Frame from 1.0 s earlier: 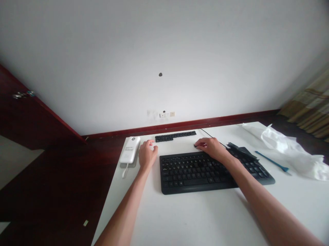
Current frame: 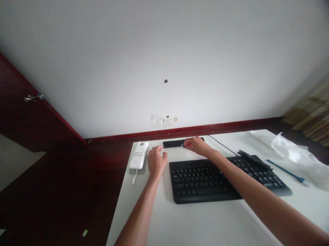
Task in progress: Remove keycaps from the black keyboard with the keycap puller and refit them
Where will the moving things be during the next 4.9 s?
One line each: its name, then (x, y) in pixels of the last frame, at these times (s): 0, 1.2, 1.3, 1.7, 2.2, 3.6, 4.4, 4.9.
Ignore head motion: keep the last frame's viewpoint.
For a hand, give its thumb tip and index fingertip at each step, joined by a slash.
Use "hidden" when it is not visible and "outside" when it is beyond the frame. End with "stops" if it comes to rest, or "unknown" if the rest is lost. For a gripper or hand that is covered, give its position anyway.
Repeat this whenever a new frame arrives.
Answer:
black keycap: hidden hidden hidden (207, 169) (201, 151) (185, 145) stops
right hand: (187, 147)/(185, 148) (212, 165)/(210, 163) (212, 171)/(208, 168) (209, 170)/(205, 168) (203, 153)/(202, 152) (185, 146)/(187, 145) (195, 153)/(198, 153) (214, 174)/(211, 174)

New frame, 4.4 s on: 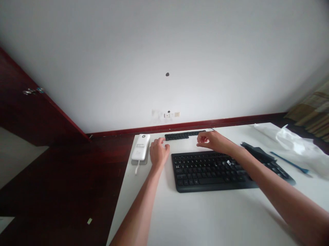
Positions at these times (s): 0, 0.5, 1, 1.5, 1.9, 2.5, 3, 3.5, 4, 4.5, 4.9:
black keycap: hidden hidden hidden (213, 162) (198, 142) (195, 140) (195, 141) (197, 140) (198, 139) (194, 139) (190, 137)
right hand: (198, 144)/(201, 145) (216, 164)/(213, 165) (217, 159)/(214, 160) (219, 162)/(211, 161) (198, 142)/(197, 142) (199, 142)/(196, 140) (199, 139)/(197, 138) (199, 139)/(197, 141) (200, 138)/(199, 139) (196, 140)/(194, 140) (192, 138)/(191, 138)

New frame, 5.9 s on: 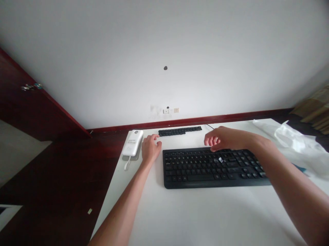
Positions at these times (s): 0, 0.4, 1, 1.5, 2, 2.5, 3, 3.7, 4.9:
black keycap: hidden (209, 160) (194, 134) (193, 140) (192, 139) (189, 135) stops
right hand: (212, 149)/(207, 147) (211, 161)/(208, 161) (194, 132)/(193, 134) (192, 139)/(193, 140) (194, 140)/(194, 139) (193, 135)/(189, 137) (193, 134)/(192, 134) (191, 134)/(190, 134) (220, 161)/(216, 160)

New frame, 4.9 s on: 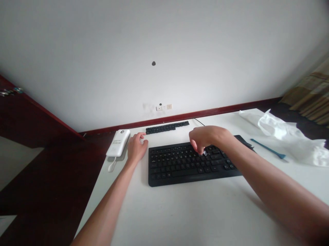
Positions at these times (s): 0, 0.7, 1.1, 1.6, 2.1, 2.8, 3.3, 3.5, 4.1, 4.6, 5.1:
black keycap: (198, 152) (188, 140) (182, 131) (183, 132) (183, 132) (178, 129) stops
right hand: (203, 154)/(200, 154) (190, 144)/(188, 142) (181, 131)/(183, 133) (183, 130)/(183, 131) (187, 135)/(187, 136) (182, 132)/(181, 132) (182, 131)/(180, 131) stops

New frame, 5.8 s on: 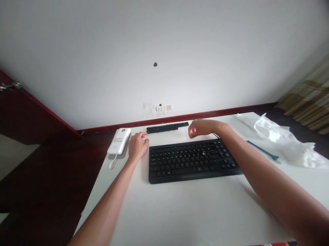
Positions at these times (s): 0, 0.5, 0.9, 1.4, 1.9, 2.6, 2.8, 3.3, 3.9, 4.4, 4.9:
black keycap: hidden (203, 153) (196, 144) (189, 135) (186, 132) (183, 131) (181, 129) stops
black keycap: hidden hidden hidden hidden hidden hidden hidden hidden hidden (206, 153) (195, 135)
right hand: (191, 138)/(192, 138) (204, 158)/(206, 151) (197, 146)/(198, 144) (190, 135)/(191, 136) (192, 132)/(194, 134) (184, 133)/(189, 134) (183, 131)/(186, 133) (183, 129)/(182, 131) (189, 136)/(190, 136) (209, 157)/(207, 150) (198, 135)/(197, 136)

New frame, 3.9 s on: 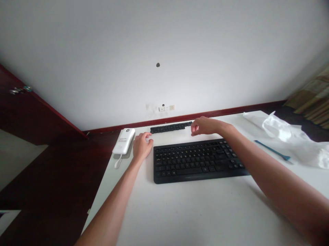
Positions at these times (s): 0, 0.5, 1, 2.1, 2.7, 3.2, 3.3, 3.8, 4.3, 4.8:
black keycap: hidden (212, 153) (200, 134) (190, 131) (187, 128) stops
black keycap: hidden hidden hidden hidden hidden hidden hidden hidden (214, 149) (210, 134)
right hand: (193, 136)/(195, 136) (215, 157)/(213, 150) (203, 134)/(201, 136) (196, 134)/(197, 136) (192, 131)/(194, 134) (190, 129)/(192, 132) (191, 129)/(191, 132) (192, 130)/(193, 133) (215, 150)/(215, 147) (210, 135)/(208, 134)

